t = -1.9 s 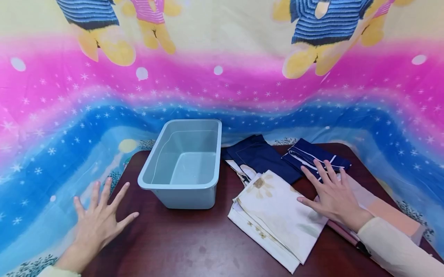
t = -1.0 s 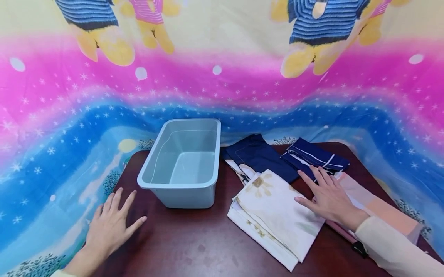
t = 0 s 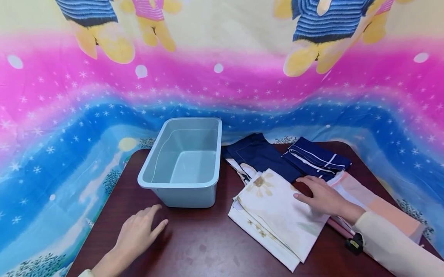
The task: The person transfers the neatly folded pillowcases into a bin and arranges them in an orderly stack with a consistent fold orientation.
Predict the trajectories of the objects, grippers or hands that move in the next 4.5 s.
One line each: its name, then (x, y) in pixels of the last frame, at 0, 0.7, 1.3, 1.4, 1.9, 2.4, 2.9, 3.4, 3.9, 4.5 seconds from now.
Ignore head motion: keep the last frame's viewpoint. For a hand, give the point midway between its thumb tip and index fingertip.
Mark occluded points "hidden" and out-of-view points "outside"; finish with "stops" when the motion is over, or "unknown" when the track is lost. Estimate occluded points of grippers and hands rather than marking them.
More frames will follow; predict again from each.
left hand: (165, 215) (195, 217) (219, 213) (221, 212) (232, 212) (242, 229) (250, 219) (252, 211) (263, 218) (263, 218)

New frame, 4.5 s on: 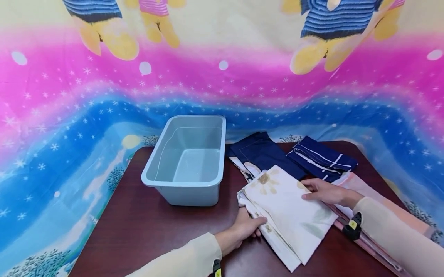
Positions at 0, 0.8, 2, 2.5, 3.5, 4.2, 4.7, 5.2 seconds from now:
white floral folded pillowcase: (287, 213) (282, 205) (283, 199) (283, 196) (264, 177) (239, 167) (224, 161) (212, 156)
left hand: (267, 218) (262, 205) (259, 193) (261, 188) (235, 164) (213, 153) (201, 147) (190, 143)
right hand: (300, 194) (302, 189) (306, 186) (308, 185) (295, 164) (273, 157) (259, 152) (245, 147)

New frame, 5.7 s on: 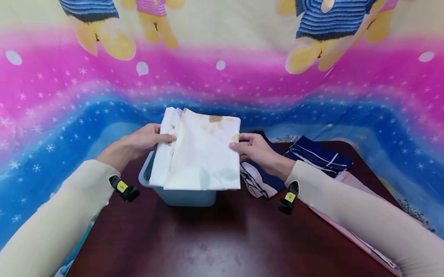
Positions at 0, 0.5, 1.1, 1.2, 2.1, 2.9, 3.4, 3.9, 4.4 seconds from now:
white floral folded pillowcase: (198, 149) (187, 145) (181, 146) (180, 146) (185, 150) (189, 153) (189, 154) (189, 155) (193, 170)
left hand: (179, 136) (170, 132) (167, 133) (167, 132) (170, 140) (169, 145) stops
right hand: (231, 142) (222, 139) (214, 140) (212, 140) (210, 143) (214, 149) (214, 150) (213, 152) (208, 148)

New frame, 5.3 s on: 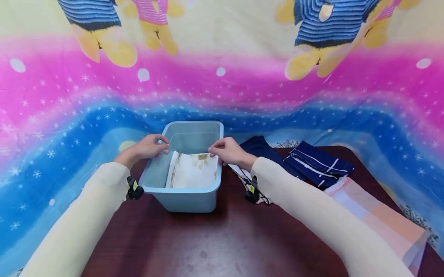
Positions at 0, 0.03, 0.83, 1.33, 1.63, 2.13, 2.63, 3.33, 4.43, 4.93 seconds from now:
navy pillowcase with peach cartoon print: (264, 152) (264, 152) (264, 152) (264, 152) (264, 152) (264, 152) (264, 152) (264, 152) (263, 171) (268, 183)
left hand: (172, 145) (172, 145) (197, 149) (217, 155) (224, 155) (247, 167) (265, 188) (260, 187) (248, 175) (243, 181)
right hand: (210, 150) (211, 150) (233, 151) (252, 162) (265, 166) (279, 164) (289, 162) (292, 164) (289, 167) (284, 176)

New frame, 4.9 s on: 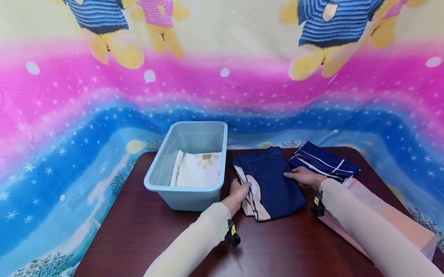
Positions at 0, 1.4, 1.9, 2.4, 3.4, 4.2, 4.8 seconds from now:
navy pillowcase with peach cartoon print: (271, 183) (278, 185) (287, 186) (289, 185) (293, 176) (277, 168) (262, 161)
left hand: (246, 181) (252, 179) (258, 177) (260, 174) (263, 159) (246, 147) (232, 142)
right hand: (288, 176) (293, 168) (303, 167) (306, 168) (314, 159) (307, 150) (291, 145)

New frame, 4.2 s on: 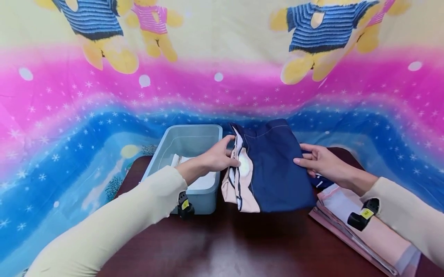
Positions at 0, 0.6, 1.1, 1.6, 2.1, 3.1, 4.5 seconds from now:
navy pillowcase with peach cartoon print: (268, 168) (254, 162) (235, 157) (220, 155) (208, 153) (190, 151) (184, 156)
left hand: (241, 149) (226, 144) (211, 138) (200, 136) (190, 134) (176, 131) (173, 142)
right hand: (299, 151) (284, 146) (269, 142) (255, 141) (242, 139) (221, 138) (212, 147)

